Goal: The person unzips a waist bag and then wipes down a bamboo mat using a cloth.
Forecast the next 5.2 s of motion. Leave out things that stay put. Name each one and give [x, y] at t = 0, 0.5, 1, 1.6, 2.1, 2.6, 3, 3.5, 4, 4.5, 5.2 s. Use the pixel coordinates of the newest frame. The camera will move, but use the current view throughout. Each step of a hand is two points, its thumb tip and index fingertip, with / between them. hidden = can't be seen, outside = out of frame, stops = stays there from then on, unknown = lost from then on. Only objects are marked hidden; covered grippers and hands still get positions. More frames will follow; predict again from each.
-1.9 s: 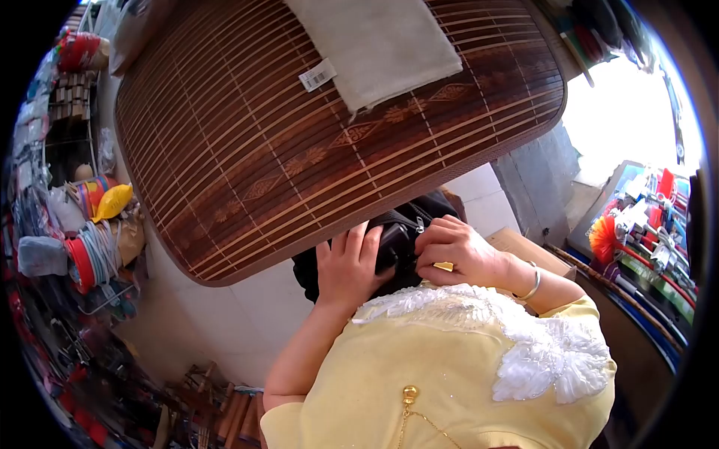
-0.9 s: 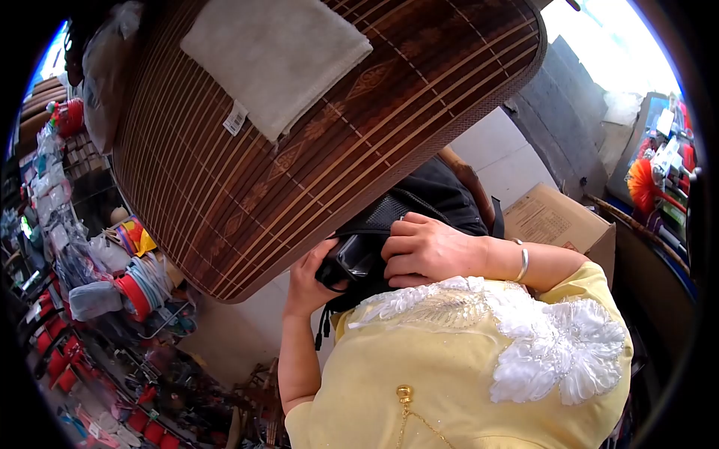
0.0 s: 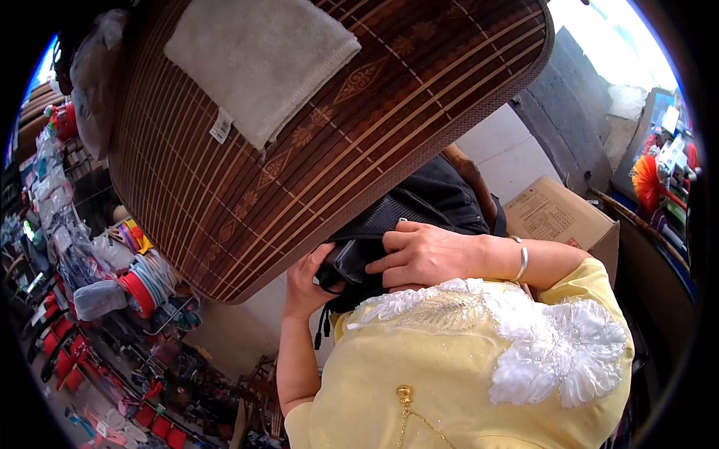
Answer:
left hand: [341, 277]/[332, 243] [340, 276]/[332, 243] [340, 276]/[330, 245] [350, 275]/[344, 252] [331, 289]/[328, 285] [346, 295]/[334, 288] [343, 297]/[330, 290] [358, 269]/[356, 248] [366, 265]/[365, 257] [339, 283]/[342, 277] [332, 285]/[336, 283]
right hand: [396, 294]/[398, 280] [400, 293]/[396, 280] [401, 292]/[397, 280] [398, 290]/[386, 282] [411, 245]/[422, 229] [383, 230]/[399, 234] [322, 266]/[349, 259] [336, 280]/[353, 279] [386, 266]/[373, 239] [381, 262]/[379, 252] [390, 260]/[388, 254]

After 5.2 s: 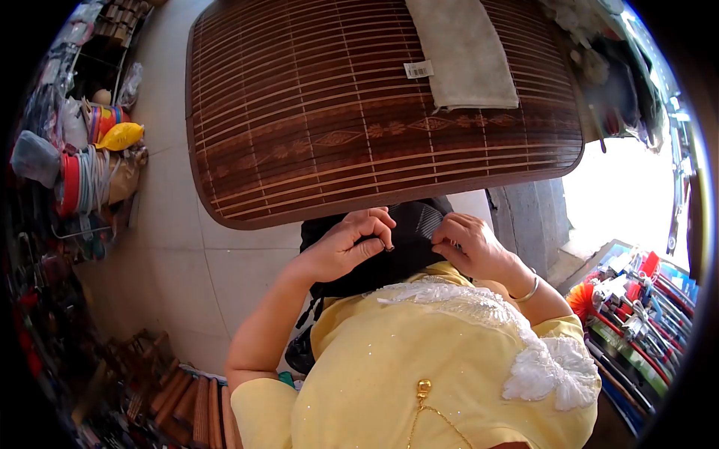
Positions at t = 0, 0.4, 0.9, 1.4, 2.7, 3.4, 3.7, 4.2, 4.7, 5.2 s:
folded white cloth with tag: [467, 45] [467, 45] [467, 45] [467, 45] [467, 45] [467, 45] [467, 45] [454, 44] [446, 98] [552, 114]
left hand: [386, 250]/[383, 252] [354, 283]/[353, 276] [367, 277]/[360, 275] [369, 292]/[362, 286] [316, 261]/[315, 256] [328, 239]/[335, 233] [288, 281]/[293, 273] [207, 241]/[195, 228] [282, 144]/[274, 116] [283, 150]/[272, 122]
right hand: [436, 251]/[440, 243] [438, 244]/[441, 239] [434, 246]/[437, 240] [430, 248]/[433, 242] [424, 249]/[428, 241] [432, 240]/[430, 234] [491, 115]/[492, 103] [443, 56]/[447, 8] [432, 118]/[440, 61] [537, 107]/[563, 82]

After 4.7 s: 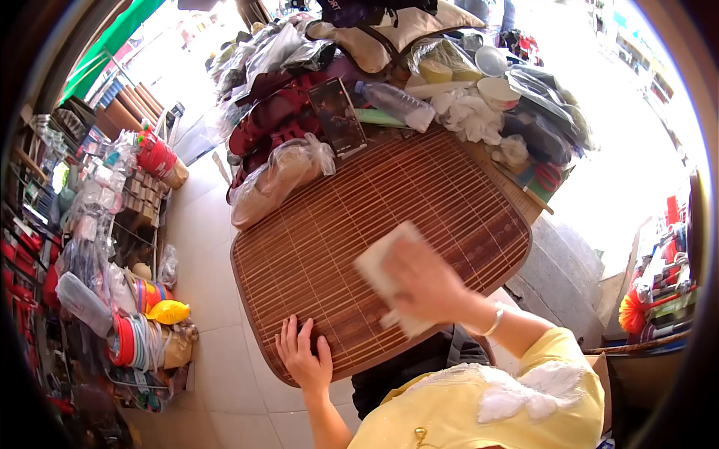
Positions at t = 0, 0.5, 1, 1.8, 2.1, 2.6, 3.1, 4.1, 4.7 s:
folded white cloth with tag: [404, 277] [493, 225] [452, 233] [433, 196] [371, 265] [411, 222] [452, 205] [400, 293] [402, 291]
right hand: [398, 297]/[390, 259] [476, 233]/[487, 197] [443, 257]/[437, 210] [416, 211]/[417, 173] [369, 293]/[349, 253] [403, 244]/[394, 200] [439, 218]/[438, 178] [397, 320]/[377, 281] [398, 320]/[380, 279]

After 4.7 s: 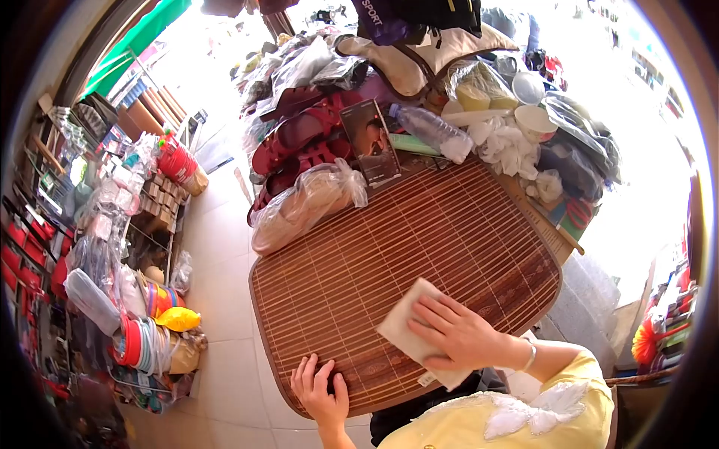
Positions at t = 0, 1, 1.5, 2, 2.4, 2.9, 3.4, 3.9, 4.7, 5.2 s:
folded white cloth with tag: [430, 333] [494, 253] [466, 303] [424, 321] [456, 261] [475, 254] [423, 321] [390, 241] [368, 298] [429, 251]
right hand: [424, 363]/[410, 322] [482, 267]/[487, 225] [468, 333]/[449, 291] [423, 352]/[403, 310] [443, 277]/[443, 235] [466, 268]/[466, 226] [423, 347]/[402, 306] [379, 259]/[373, 220] [362, 323]/[344, 283] [419, 271]/[414, 228]

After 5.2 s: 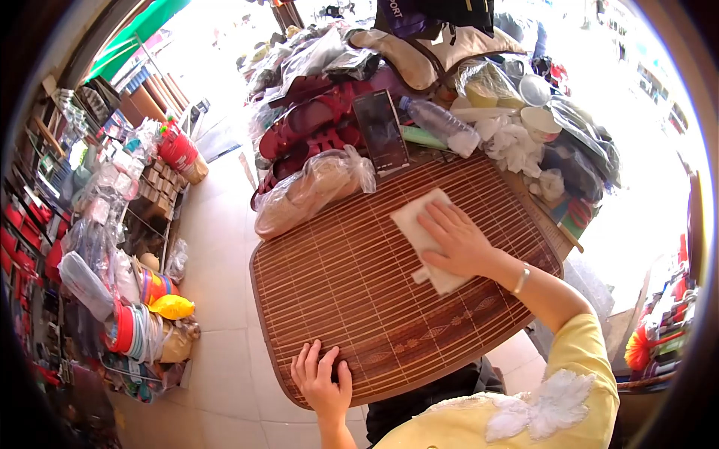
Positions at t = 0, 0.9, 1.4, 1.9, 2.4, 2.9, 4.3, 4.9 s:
folded white cloth with tag: [435, 240] [416, 289] [493, 256] [443, 321] [421, 292] [478, 234] [470, 240] [505, 251]
left hand: [341, 364]/[334, 351] outside outside outside/[302, 447] [361, 365]/[353, 347] stops
right hand: [424, 259]/[421, 216] [407, 311]/[396, 268] [478, 267]/[484, 225] [436, 348]/[426, 304] [411, 318]/[402, 274] [464, 246]/[470, 209] [457, 250]/[462, 211] [492, 259]/[501, 222]

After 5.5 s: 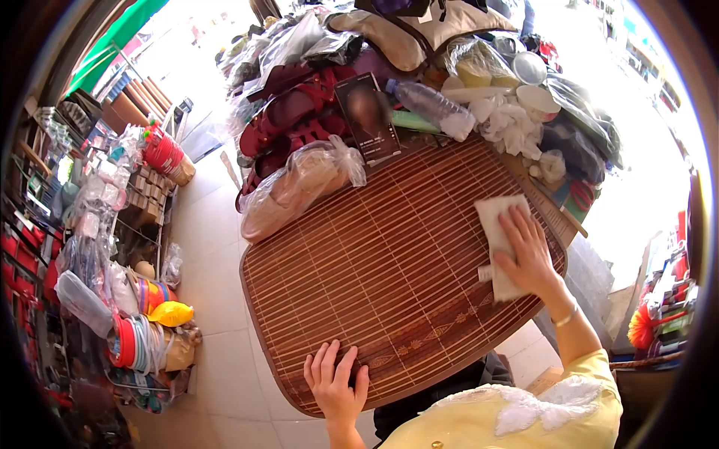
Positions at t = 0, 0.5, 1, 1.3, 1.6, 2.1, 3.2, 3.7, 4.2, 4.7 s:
folded white cloth with tag: [508, 247] [466, 295] [432, 273] [477, 288] [454, 246] [498, 248] [437, 299] [457, 244] [495, 249] [461, 301]
right hand: [491, 261]/[499, 217] [455, 325]/[448, 277] [422, 297]/[413, 250] [468, 310]/[465, 261] [443, 261]/[444, 215] [483, 265]/[487, 220] [430, 328]/[420, 282] [445, 260]/[444, 216] [485, 262]/[489, 218] [453, 329]/[443, 281]

